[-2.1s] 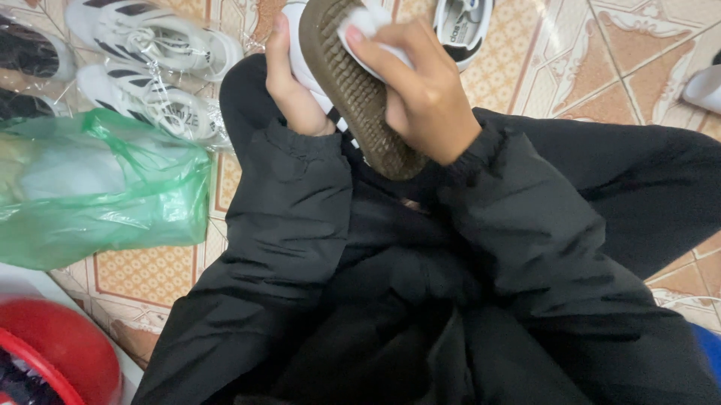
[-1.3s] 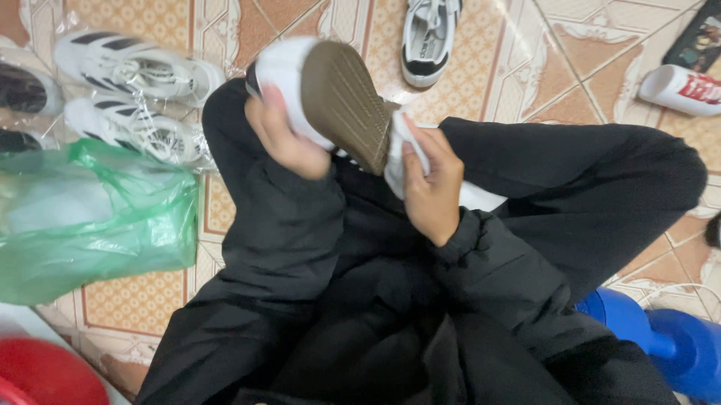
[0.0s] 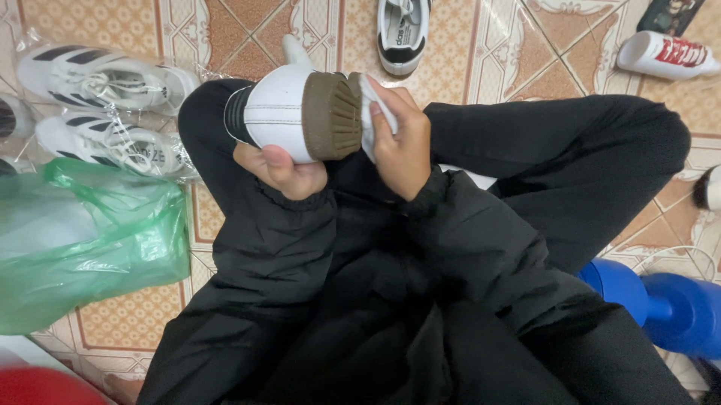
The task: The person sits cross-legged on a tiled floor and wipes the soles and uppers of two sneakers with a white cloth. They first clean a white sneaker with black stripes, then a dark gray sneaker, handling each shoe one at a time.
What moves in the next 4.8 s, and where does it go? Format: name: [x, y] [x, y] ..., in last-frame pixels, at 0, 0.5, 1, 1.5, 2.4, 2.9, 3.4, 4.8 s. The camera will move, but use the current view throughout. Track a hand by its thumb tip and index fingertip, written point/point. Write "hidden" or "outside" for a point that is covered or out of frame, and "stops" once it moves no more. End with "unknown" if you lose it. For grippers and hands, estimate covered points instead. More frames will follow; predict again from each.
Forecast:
white sneaker with black stripes and gum sole: [302, 113] [294, 104] [320, 131] [323, 129] [325, 139] [323, 125] outside outside
white sneaker with black stripes: [402, 32] [402, 32] [402, 32] [402, 32] [402, 32] [402, 32] [402, 32] outside
white cloth: [374, 115] [390, 140] [492, 119] [477, 121] [468, 120] [468, 119] [486, 117] [505, 115]
left hand: [269, 149]/[264, 103] [228, 122]/[286, 33] [223, 75]/[243, 57] [235, 68]/[252, 53] [242, 68]/[267, 52] [237, 59]/[286, 46] [339, 4]/outside [418, 70]/[421, 46]
right hand: [375, 104]/[367, 75] [404, 136]/[389, 109] [508, 99]/[505, 78] [490, 99]/[482, 81] [481, 98]/[473, 83] [480, 100]/[474, 84] [497, 94]/[491, 80] [523, 97]/[523, 78]

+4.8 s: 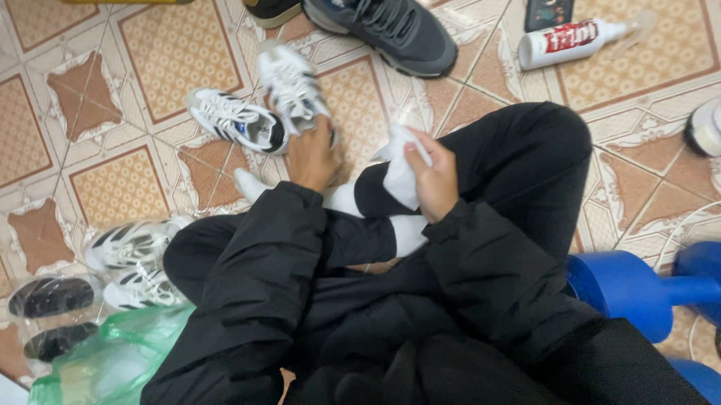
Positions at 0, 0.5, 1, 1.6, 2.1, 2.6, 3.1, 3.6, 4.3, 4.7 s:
white sneaker with black stripes: [293, 92] [245, 80] [231, 101] stops
white cloth: [402, 163] [397, 164] [378, 155] [380, 146] [378, 160] [367, 166] stops
dark gray sneaker: [385, 29] [385, 29] outside [249, 76] [149, 196] [47, 247] [108, 205] [112, 209] [192, 182] [214, 180]
left hand: [337, 147]/[327, 131] [316, 79]/[292, 40] [351, 35]/[340, 29] [197, 64]/[225, 97] [216, 154]/[262, 142] [207, 160]/[254, 148] [252, 173]/[226, 166] [251, 170]/[231, 173] [302, 180]/[254, 168] [316, 188]/[267, 169]
right hand: [409, 144]/[403, 129] [402, 146]/[397, 128] [377, 145]/[384, 118] [372, 130]/[397, 109] [371, 139]/[370, 132] [363, 143]/[361, 139] [368, 137]/[364, 133] stops

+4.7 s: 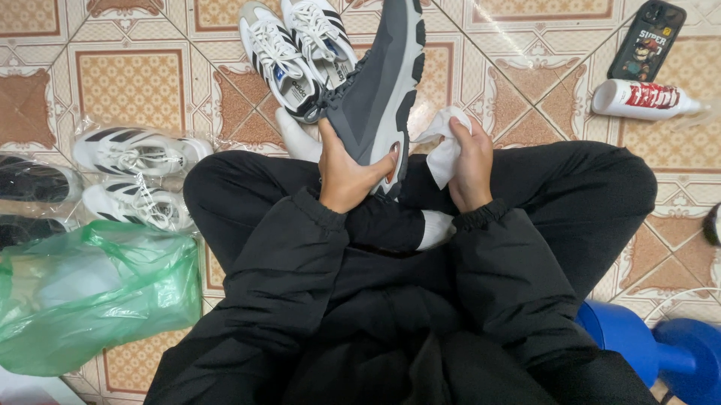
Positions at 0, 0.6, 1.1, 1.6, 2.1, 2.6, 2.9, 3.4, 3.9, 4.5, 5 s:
white cloth: [445, 144] [449, 141] [458, 137] [460, 138] [460, 137] [538, 126] [530, 130] [515, 136] [513, 133] [517, 131] [552, 131]
dark gray sneaker: [376, 96] [385, 99] [381, 112] [381, 117] [378, 116] [422, 140] [413, 139] [417, 134] [417, 129] [416, 103] [421, 112]
left hand: [394, 149]/[344, 114] [402, 156]/[353, 118] [397, 160]/[353, 129] [399, 158]/[355, 129] [393, 145]/[351, 121] [373, 127]/[385, 119] [371, 163]/[365, 138] [369, 167]/[362, 143] [381, 141]/[375, 111] [391, 151]/[392, 154] [413, 155]/[409, 137]
right hand: [452, 119]/[447, 117] [456, 115]/[452, 110] [469, 115]/[463, 111] [470, 114]/[464, 115] [471, 114]/[464, 116] [558, 107]/[557, 104] [555, 113]/[550, 109] [535, 115]/[530, 117] [533, 112]/[526, 117] [539, 112]/[535, 110] [586, 117]/[582, 112]

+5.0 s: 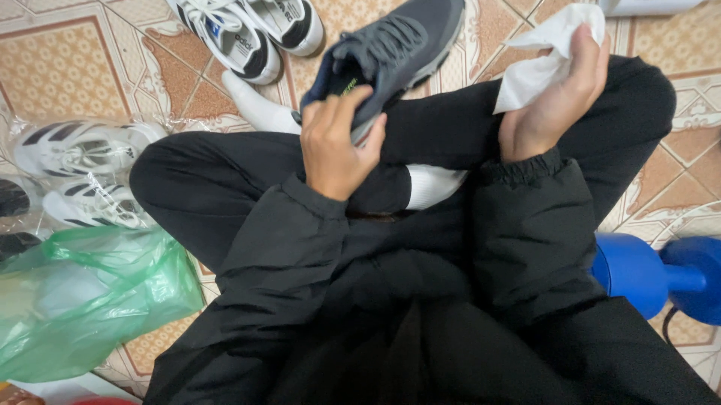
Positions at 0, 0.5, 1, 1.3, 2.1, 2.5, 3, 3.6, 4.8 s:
white cloth: [543, 56] [532, 63] [517, 67] [509, 71] [474, 82] [470, 82] [468, 83] [477, 76] [462, 40]
dark gray sneaker: [381, 58] [380, 71] [385, 57] [381, 62] [351, 55] [355, 48] [344, 37] [356, 32] [353, 75]
left hand: [379, 113]/[370, 92] [357, 122]/[283, 77] [373, 129]/[333, 98] [372, 122]/[333, 93] [327, 74]/[351, 81] [313, 66]/[349, 77] [302, 77]/[272, 87] [361, 110]/[296, 68] [371, 134]/[323, 109]
right hand: [585, 32]/[580, 26] [572, 35]/[566, 32] [551, 40]/[552, 28] [550, 42]/[543, 39] [499, 61]/[496, 48] [493, 59]/[487, 49] [489, 54]/[483, 45] [497, 54]/[490, 41] outside

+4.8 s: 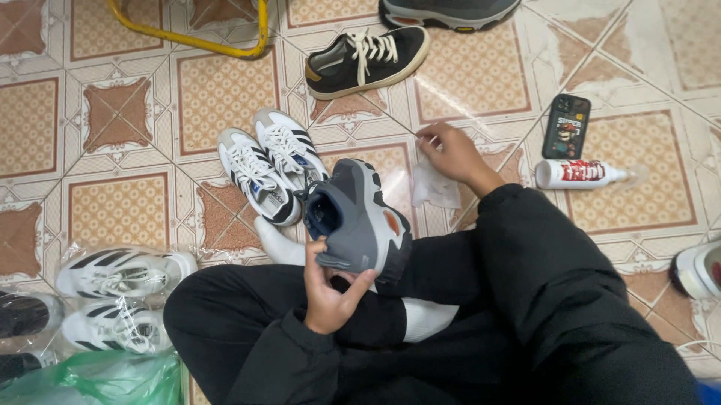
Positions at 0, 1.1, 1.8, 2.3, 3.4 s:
dark gray sneaker: [358, 223] [344, 235] [345, 243] [347, 244] [364, 237]
dark gray sneaker: [451, 11] outside [420, 261] [417, 281] [425, 234]
left hand: [373, 273]/[336, 253] [314, 250]/[295, 256] [362, 302]/[330, 294] [375, 325]/[348, 301] outside
right hand: [419, 139]/[418, 135] outside [409, 281]/[433, 272] [399, 313]/[422, 294] [453, 210]/[446, 216]

